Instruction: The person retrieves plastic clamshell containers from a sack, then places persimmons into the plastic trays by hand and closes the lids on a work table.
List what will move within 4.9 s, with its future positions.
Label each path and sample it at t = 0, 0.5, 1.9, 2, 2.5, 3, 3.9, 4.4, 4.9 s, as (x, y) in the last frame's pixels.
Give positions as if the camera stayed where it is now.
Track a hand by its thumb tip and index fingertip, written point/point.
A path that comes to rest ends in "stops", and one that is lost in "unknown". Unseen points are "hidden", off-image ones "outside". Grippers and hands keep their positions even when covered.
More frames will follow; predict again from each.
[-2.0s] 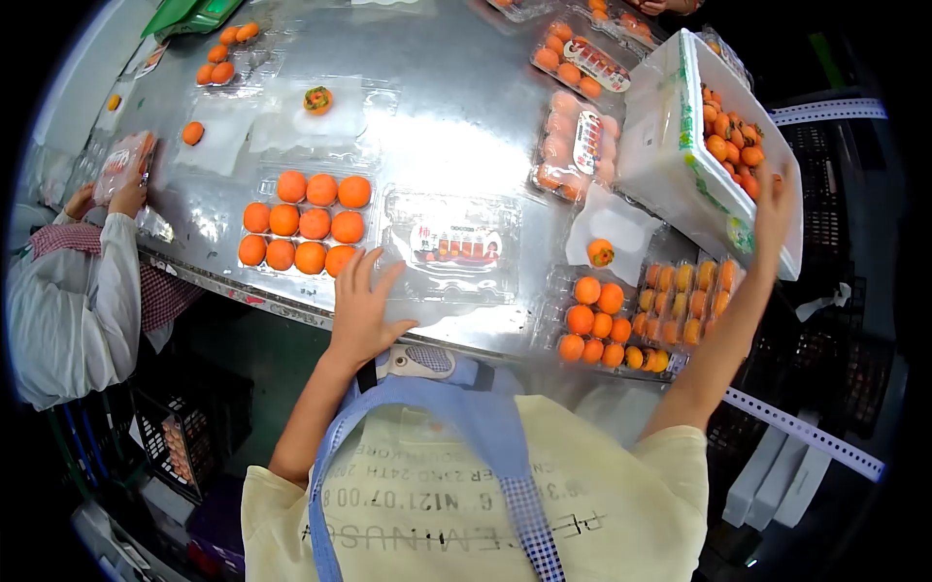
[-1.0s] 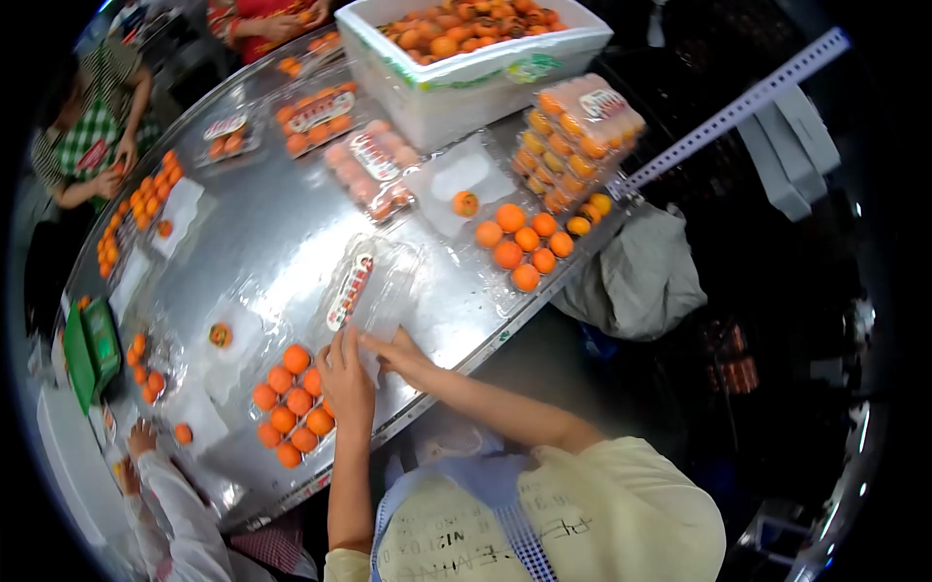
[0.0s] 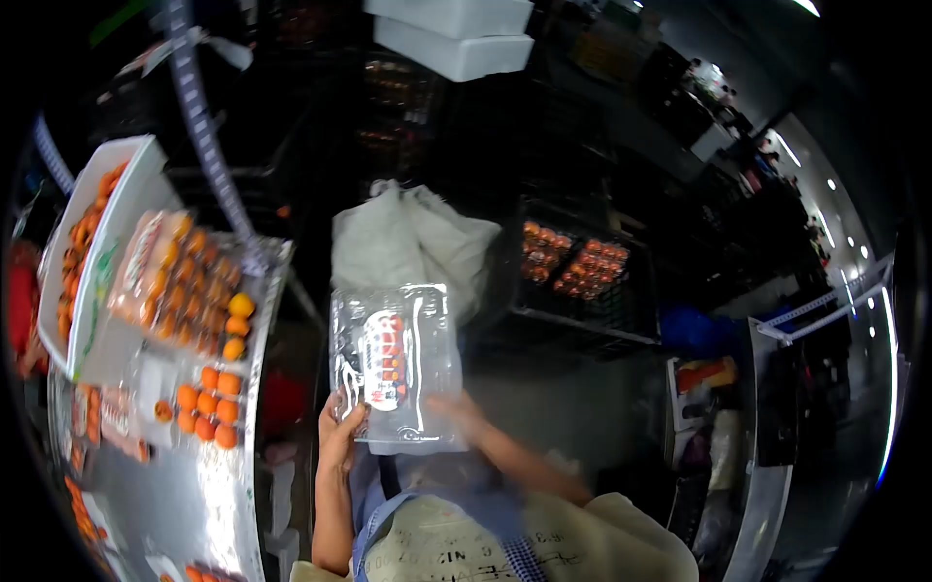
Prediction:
empty clear plastic clamshell: (396, 364) (481, 249) (435, 266) (436, 267) (450, 225) (443, 262) hidden hidden hidden
white woven sack: (415, 247) (415, 247) (416, 276) (420, 284) (391, 245) (388, 259) (428, 269) (417, 262) (408, 253)
left hand: (360, 407)/(350, 385) (399, 243)/(372, 234) (390, 258)/(368, 244) (388, 265)/(371, 260) (321, 187)/(333, 183) (332, 172)/(348, 175) (437, 197)/(453, 197) (390, 178)/(399, 179) (351, 167)/(352, 176)
right hand: (424, 404)/(418, 388) (491, 288)/(495, 284) (479, 257)/(470, 251) (480, 259)/(471, 252) (493, 218)/(486, 202) (456, 261)/(453, 252) (453, 256)/(455, 248) (417, 245)/(418, 242) (520, 206)/(521, 198)

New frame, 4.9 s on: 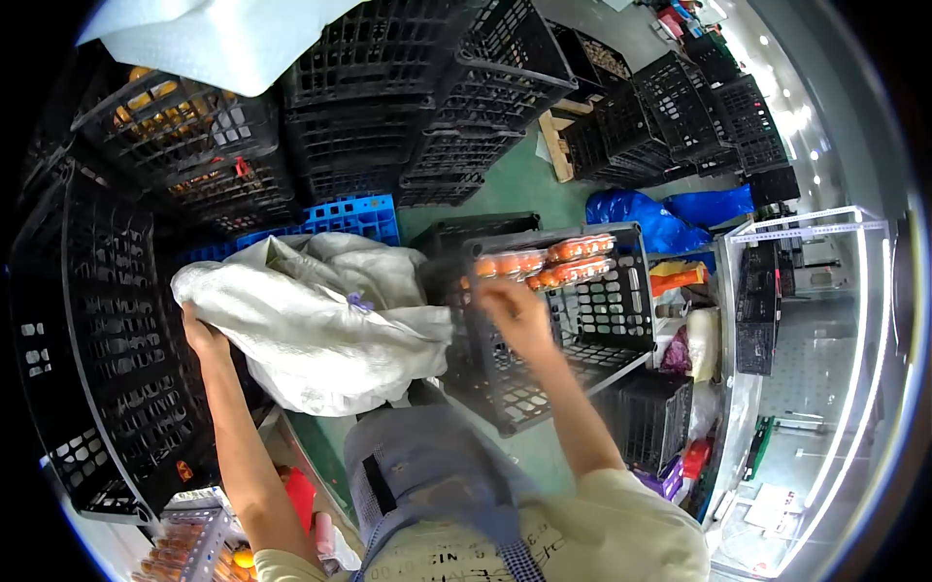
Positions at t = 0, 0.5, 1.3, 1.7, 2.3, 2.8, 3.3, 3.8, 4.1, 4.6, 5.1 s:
white woven sack: (320, 320) outside stops
clear clamshell of nine persimmons: (505, 265) (509, 292) (628, 475) outside outside outside outside outside outside outside outside
left hand: (186, 302)/(197, 298) (335, 464)/(328, 460) (416, 550)/(403, 539) outside outside outside outside outside outside outside outside
right hand: (481, 309)/(478, 288) (515, 309)/(513, 275) (641, 484)/(671, 461) outside outside outside outside outside outside outside outside

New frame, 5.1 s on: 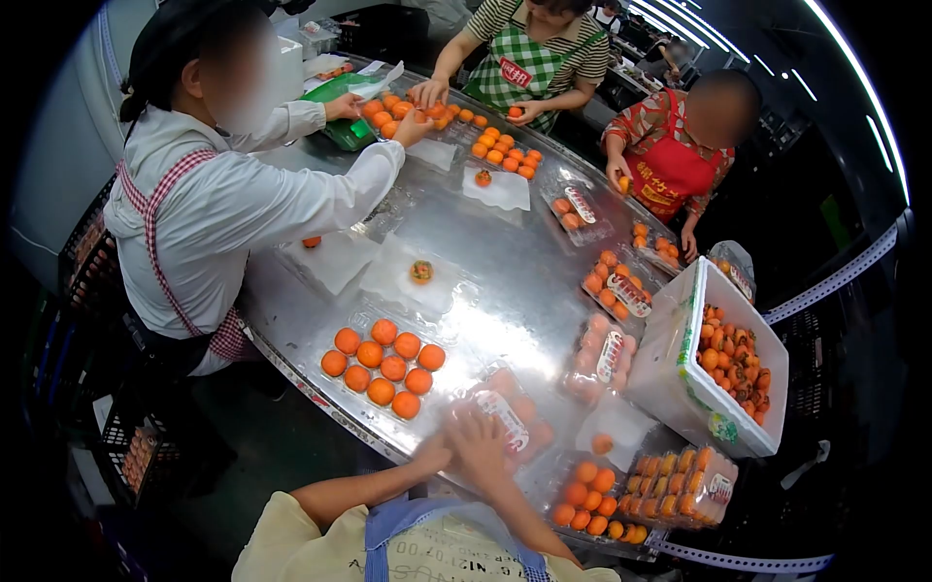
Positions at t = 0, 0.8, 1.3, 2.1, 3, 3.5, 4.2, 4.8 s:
clear clamshell of nine persimmons: (498, 419) (498, 419) (501, 412) (502, 417) (496, 417) (507, 421) (519, 427) (509, 420)
left hand: (456, 445)/(458, 435) (454, 443)/(456, 440) (459, 443)/(456, 443) (448, 426)/(447, 417) (445, 430)/(440, 428) (473, 451)/(466, 430) (533, 458)/(533, 460) (523, 443)/(525, 451)
right hand: (455, 451)/(449, 425) (457, 446)/(450, 423) (470, 436)/(467, 419) (478, 459)/(464, 437) (477, 429)/(468, 414) (494, 432)/(485, 419) (536, 489)/(552, 471) (526, 473)/(545, 453)

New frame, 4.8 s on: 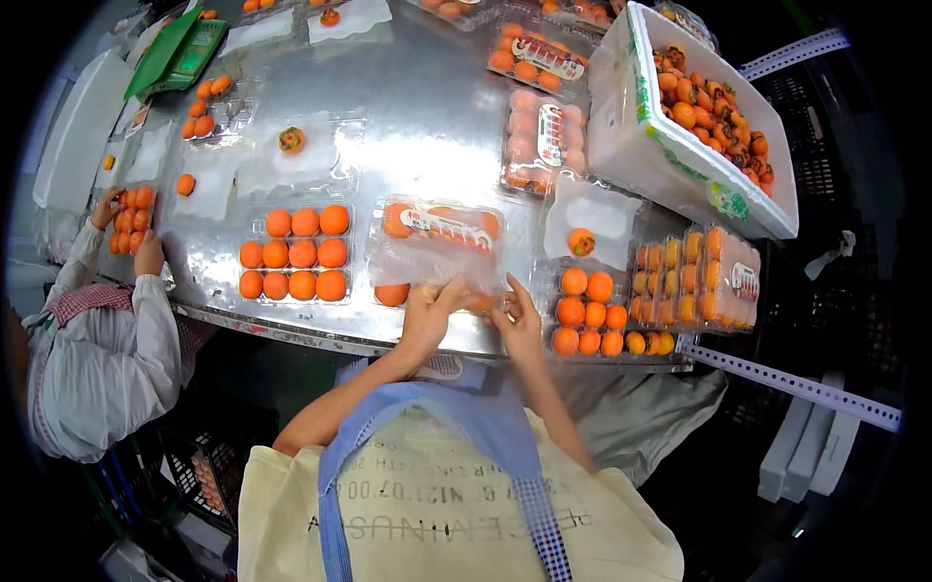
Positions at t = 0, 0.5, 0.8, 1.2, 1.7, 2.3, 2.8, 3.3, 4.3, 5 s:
clear clamshell of nine persimmons: (440, 255) (438, 262) (436, 252) (435, 252) (436, 261) (436, 259) (436, 256) (439, 278) (440, 280) (441, 270)
left hand: (460, 280)/(471, 287) (448, 184)/(461, 203) (452, 142)/(447, 143) (414, 179)/(422, 165) (406, 195)/(414, 179) (402, 186)/(411, 177) (363, 122)/(351, 131) (381, 269)/(386, 264) (404, 329)/(406, 330) (418, 314)/(425, 314)
right hand: (493, 311)/(508, 277) (487, 323)/(496, 296) (487, 321)/(496, 296) (494, 315)/(501, 294) (501, 319)/(501, 301) (510, 301)/(511, 284) (517, 215)/(504, 215) (534, 267)/(523, 265) (493, 333)/(493, 320) (492, 331)/(488, 327)

